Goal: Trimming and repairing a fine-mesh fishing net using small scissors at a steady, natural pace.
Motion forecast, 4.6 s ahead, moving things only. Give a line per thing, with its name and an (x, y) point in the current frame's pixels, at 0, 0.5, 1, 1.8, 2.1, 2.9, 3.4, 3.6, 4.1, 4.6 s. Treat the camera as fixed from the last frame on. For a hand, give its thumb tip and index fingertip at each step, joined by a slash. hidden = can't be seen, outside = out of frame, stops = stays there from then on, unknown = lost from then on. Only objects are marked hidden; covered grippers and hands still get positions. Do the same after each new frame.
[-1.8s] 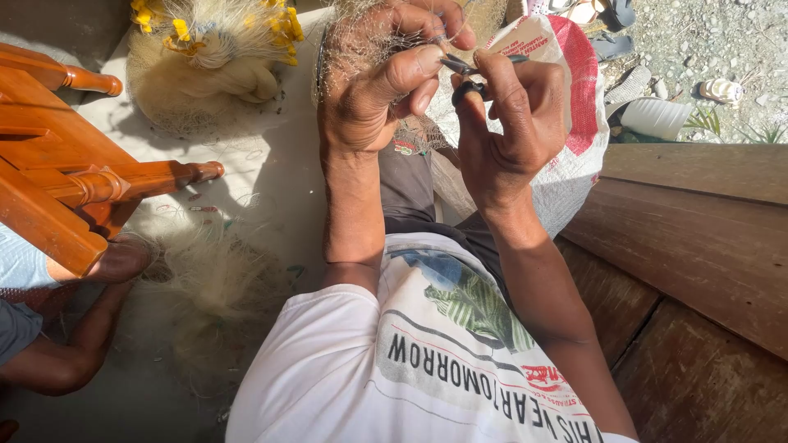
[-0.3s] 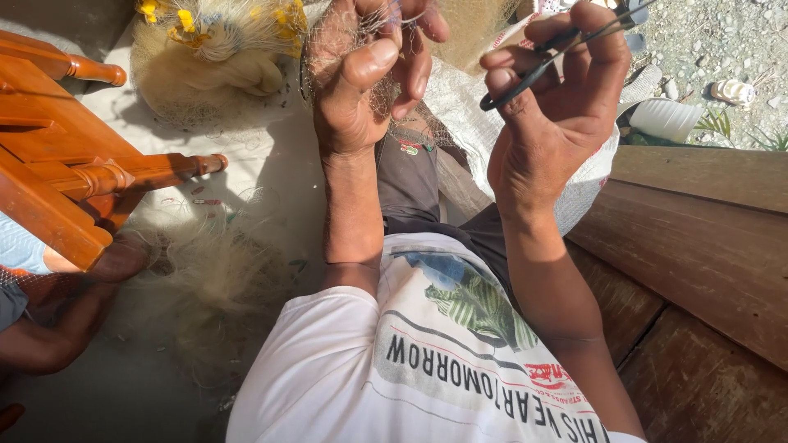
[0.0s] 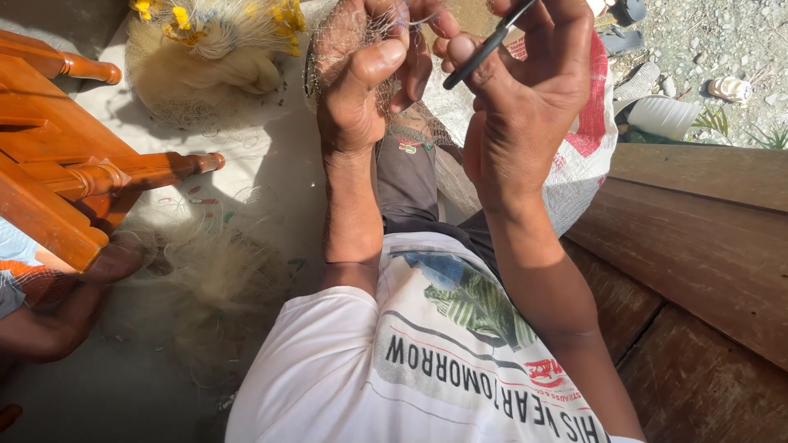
small black-handled scissors: (495, 38) (532, 40) (573, 58) (594, 60) (591, 58) (564, 46) (556, 62) (517, 124) (501, 82) (498, 80)
fine-mesh fishing net: (363, 55) (370, 56) (404, 30) (364, 17) (364, 27) (382, 48) (379, 59) stops
left hand: (392, 54)/(401, 38) (369, 30)/(384, 19) (474, 48)/outside (406, 4)/(421, 5) (434, 50)/(431, 27) (471, 91)/outside (486, 62)/outside (476, 53)/outside (470, 41)/outside (474, 48)/outside
right hand: (458, 50)/outside (471, 60)/outside (505, 63)/(620, 26) (525, 62)/(655, 24) (528, 68)/(645, 20) (509, 73)/(607, 8) (502, 79)/(601, 12) (500, 134)/(546, 87) (491, 106)/(520, 63) (487, 100)/(521, 58)

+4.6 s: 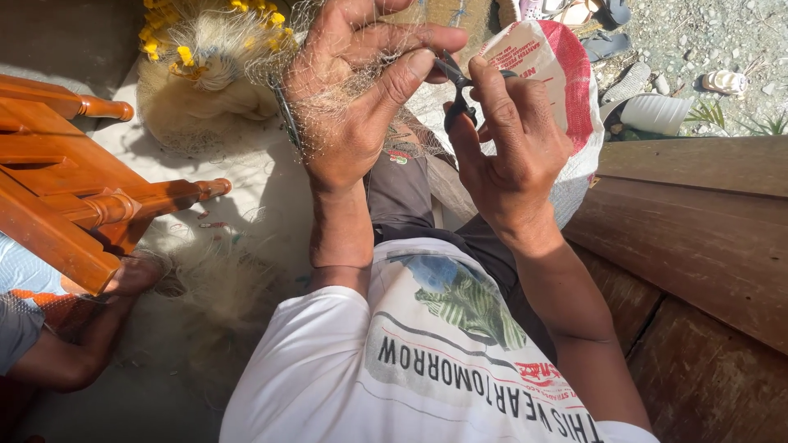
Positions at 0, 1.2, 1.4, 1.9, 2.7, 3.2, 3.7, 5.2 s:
small black-handled scissors: (461, 86) (478, 154) (473, 200) (502, 224) (469, 21) (476, 73) (485, 87) (461, 89)
fine-mesh fishing net: (339, 80) (342, 65) (365, 66) (392, 60) (371, 42) (374, 37) (373, 42) (301, 80)
left hand: (426, 58)/(399, 3) (376, 48)/outside (352, 18)/(370, 10) (348, 30)/(368, 21) (325, 19)/(344, 47) (389, 25)/(328, 24) (415, 45)/(346, 29) (359, 49)/(304, 52)
right hand: (454, 106)/(477, 65) (464, 158)/(487, 119) (471, 211)/(478, 180) (493, 238)/(509, 217) (424, 43)/outside (429, 81)/(515, 29) (440, 87)/(524, 46) (491, 113)/(449, 81)

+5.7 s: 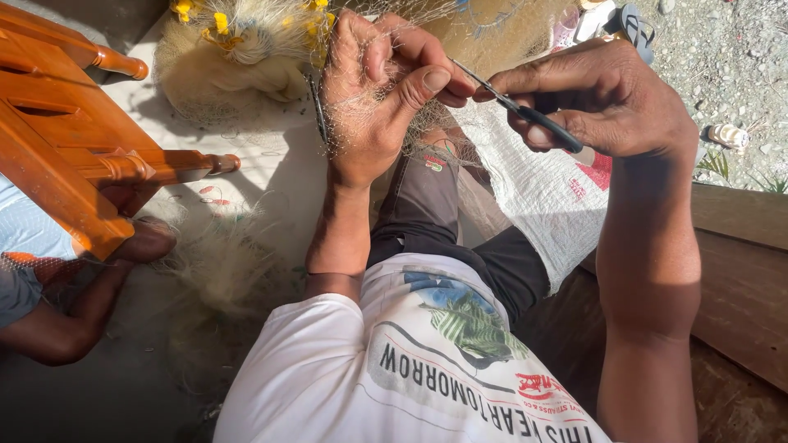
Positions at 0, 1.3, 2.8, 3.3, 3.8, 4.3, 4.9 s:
small black-handled scissors: (515, 107) (508, 97) (576, 113) (582, 73) (538, 64) (545, 74) (543, 83)
fine-mesh fishing net: (376, 92) (370, 91) (368, 95) (394, 89) (393, 84) (410, 78) (405, 79)
left hand: (443, 77)/(378, 69) (434, 78)/(377, 63) (441, 91)/(397, 5) (461, 77)/(421, 55) (452, 85)/(402, 67) (478, 73)/(432, 47) (458, 61)/(411, 50)
right hand: (546, 130)/(502, 93) (542, 124)/(499, 86) (599, 164)/(550, 111) (535, 95)/(596, 31) (503, 69)/(596, 3) (489, 83)/(608, 22) (493, 88)/(604, 33)

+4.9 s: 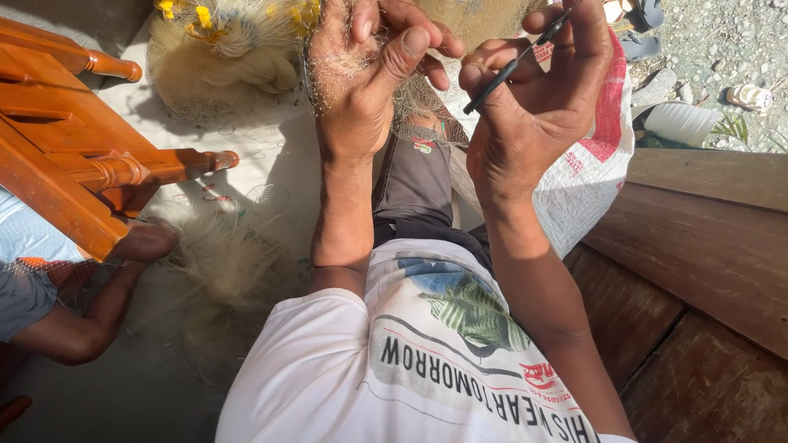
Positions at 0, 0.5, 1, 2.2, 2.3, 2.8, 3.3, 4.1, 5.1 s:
small black-handled scissors: (517, 59) (512, 61) (513, 69) (462, 83) (464, 86) (469, 187) (456, 129) (470, 121) (502, 72)
fine-mesh fishing net: (369, 64) (365, 76) (351, 57) (337, 80) (339, 86) (321, 113) (320, 105) (326, 105) (323, 98)
left hand: (421, 41)/(372, 32) (437, 82)/(400, 18) (414, 72)/(359, 48) (397, 108)/(333, 103) (405, 116)/(341, 113) (419, 146)/(353, 143) (417, 134)/(357, 134) (427, 127)/(367, 132) (432, 95)/(358, 33)
right hand: (467, 69)/(577, 1) (460, 72)/(574, 5) (468, 82)/(558, 13) (420, 105)/(499, 24) (425, 108)/(499, 28) (455, 208)/(475, 146) (452, 145)/(453, 101) (462, 132)/(464, 96) (563, 39)/(487, 41)

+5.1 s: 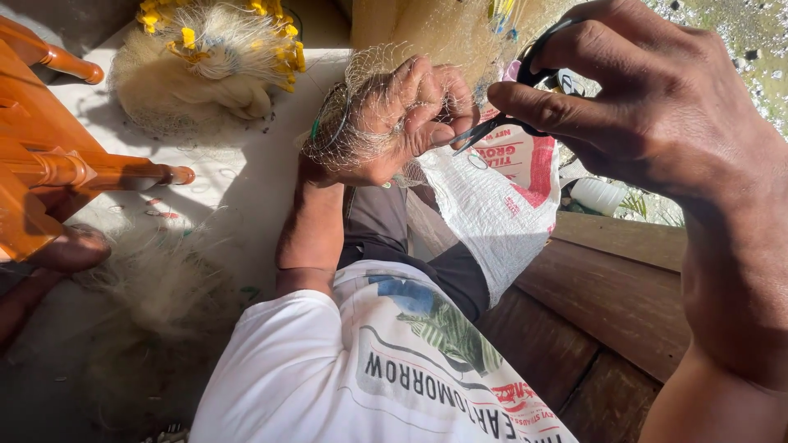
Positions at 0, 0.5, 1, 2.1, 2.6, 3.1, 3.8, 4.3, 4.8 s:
small black-handled scissors: (505, 117) (502, 118) (497, 117) (445, 209) (438, 199) (440, 194) (446, 184) (449, 182) (433, 200)
fine-mesh fishing net: (367, 108) (367, 105) (368, 99) (379, 99) (375, 99) (375, 102) (379, 105) (388, 106) (387, 103)
left hand: (446, 125)/(429, 60) (443, 115)/(441, 107) (449, 129)/(455, 86) (436, 140)/(387, 100) (429, 117)/(385, 104) (430, 121)/(389, 109) (437, 129)/(394, 112) (445, 130)/(403, 116) (441, 120)/(403, 110)
right hand: (552, 100)/(499, 91) (534, 103)/(496, 96) (512, 98)/(502, 91) (453, 251)/(421, 199) (435, 240)/(416, 184) (439, 232)/(420, 178) (444, 221)/(426, 172) (447, 217)/(429, 175) (418, 230)/(415, 191)

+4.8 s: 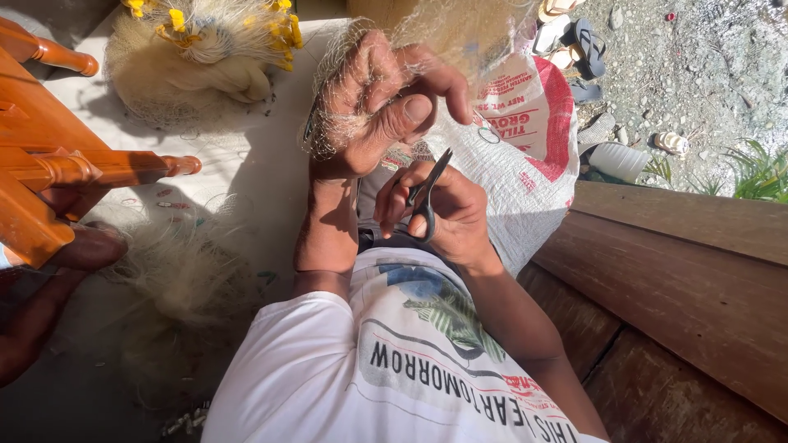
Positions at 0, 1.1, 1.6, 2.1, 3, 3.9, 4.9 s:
small black-handled scissors: (426, 192) (554, 236) (475, 167) (464, 177) (469, 239) (458, 222) (515, 254)
fine-mesh fishing net: (362, 92) (428, 109) (404, 117) (361, 63) (368, 121) (373, 75) (409, 33)
white woven sack with red print: (517, 154) (517, 154) (517, 154) (517, 154) (509, 144) (503, 127) (496, 140)
left hand: (424, 108)/(382, 99) (402, 82)/(376, 72) (401, 89)/(378, 77) outside (86, 38)/outside (291, 48)/(282, 18) outside
right hand: (411, 225)/(406, 183) (540, 242)/(564, 224) (475, 178)/(485, 153) (463, 197)/(476, 166) (457, 247)/(474, 219) (450, 244)/(460, 206) (505, 269)/(524, 245)

